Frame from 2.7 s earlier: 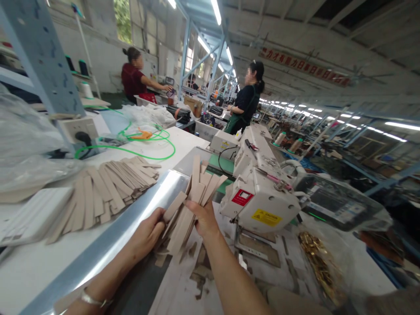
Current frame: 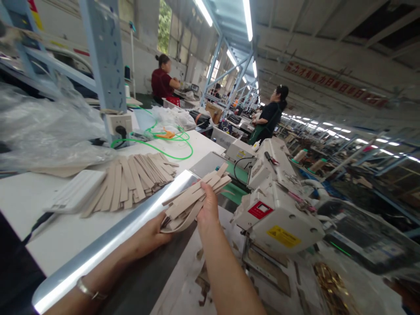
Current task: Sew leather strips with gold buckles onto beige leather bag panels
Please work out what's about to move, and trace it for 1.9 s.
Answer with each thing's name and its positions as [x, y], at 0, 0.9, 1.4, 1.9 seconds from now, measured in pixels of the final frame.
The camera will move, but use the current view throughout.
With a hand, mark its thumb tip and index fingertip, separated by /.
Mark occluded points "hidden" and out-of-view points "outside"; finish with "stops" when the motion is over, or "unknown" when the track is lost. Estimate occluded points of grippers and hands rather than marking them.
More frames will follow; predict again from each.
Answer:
bundle of beige leather strips: [196, 199] [188, 211] [184, 217] [192, 201]

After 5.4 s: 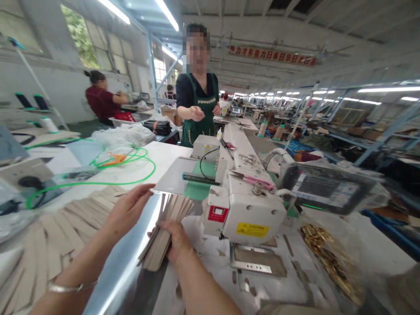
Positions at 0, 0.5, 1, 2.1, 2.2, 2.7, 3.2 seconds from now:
bundle of beige leather strips: [164, 229] [173, 217] [162, 222] [148, 232] stops
right hand: [160, 221]/[162, 222] [165, 222]/[162, 224] [153, 227]/[156, 218] [119, 252]/[132, 230] [120, 253]/[132, 230] [122, 254]/[127, 235] [124, 252]/[125, 237]

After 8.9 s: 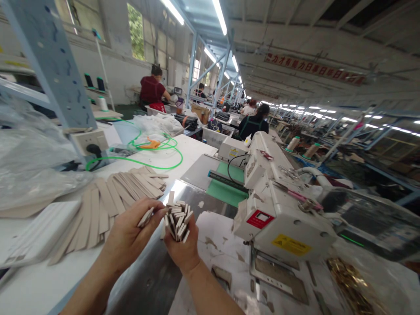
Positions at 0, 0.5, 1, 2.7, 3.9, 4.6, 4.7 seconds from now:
bundle of beige leather strips: [178, 220] [175, 223] [169, 230] [184, 222] [195, 212] stops
small bunch of beige leather strips: [146, 217] [140, 218] [136, 222] [96, 222] [159, 225] [161, 225] [158, 221]
left hand: [164, 213]/[164, 211] [166, 216]/[165, 215] [164, 220]/[166, 222] [71, 200]/[82, 206] [177, 207]/[171, 207] [179, 211]/[175, 209] [175, 207]/[172, 203]
right hand: [165, 231]/[175, 214] [165, 236]/[172, 217] [159, 238]/[167, 218] [168, 227]/[177, 214] [179, 219]/[180, 203] [181, 215]/[186, 199] [184, 213]/[188, 201]

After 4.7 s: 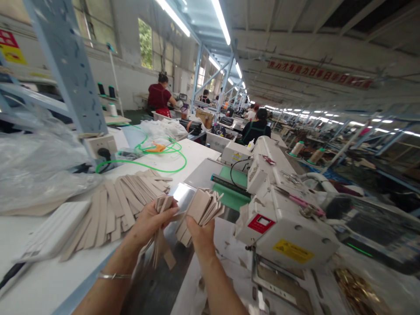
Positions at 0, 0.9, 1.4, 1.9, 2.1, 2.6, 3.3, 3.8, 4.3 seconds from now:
bundle of beige leather strips: [199, 214] [188, 236] [187, 237] [191, 231] [192, 231] [190, 232] [176, 245] [158, 198] [153, 187]
small bunch of beige leather strips: [162, 223] [159, 212] [158, 214] [175, 241] [178, 243] hidden hidden hidden hidden
left hand: [179, 210]/[176, 205] [176, 212]/[171, 210] [174, 211]/[168, 211] [201, 260]/[187, 247] [194, 279]/[196, 245] [166, 212]/[189, 231] [170, 204]/[168, 201] [115, 200]/[108, 204] [115, 208]/[89, 218]
right hand: [187, 215]/[191, 204] [185, 226]/[179, 220] [186, 228]/[181, 226] [193, 215]/[185, 219] [195, 214]/[185, 216] [197, 217]/[188, 216] [166, 236]/[166, 225] [146, 195]/[148, 193] [138, 185]/[148, 177]

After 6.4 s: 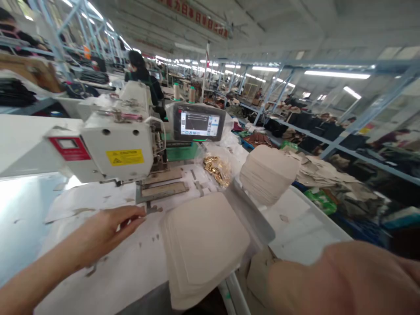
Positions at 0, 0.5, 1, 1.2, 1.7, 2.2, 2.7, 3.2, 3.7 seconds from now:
stack of beige leather panels: [205, 243] [209, 239] [206, 233] [206, 235] [204, 242] [194, 238] [207, 226] [209, 231] [198, 230]
left hand: [143, 222]/[144, 218] [184, 209]/[183, 202] [183, 211]/[184, 207] [183, 211]/[182, 212] [175, 213]/[174, 212] [165, 215]/[158, 221] [167, 228]/[176, 221] unknown

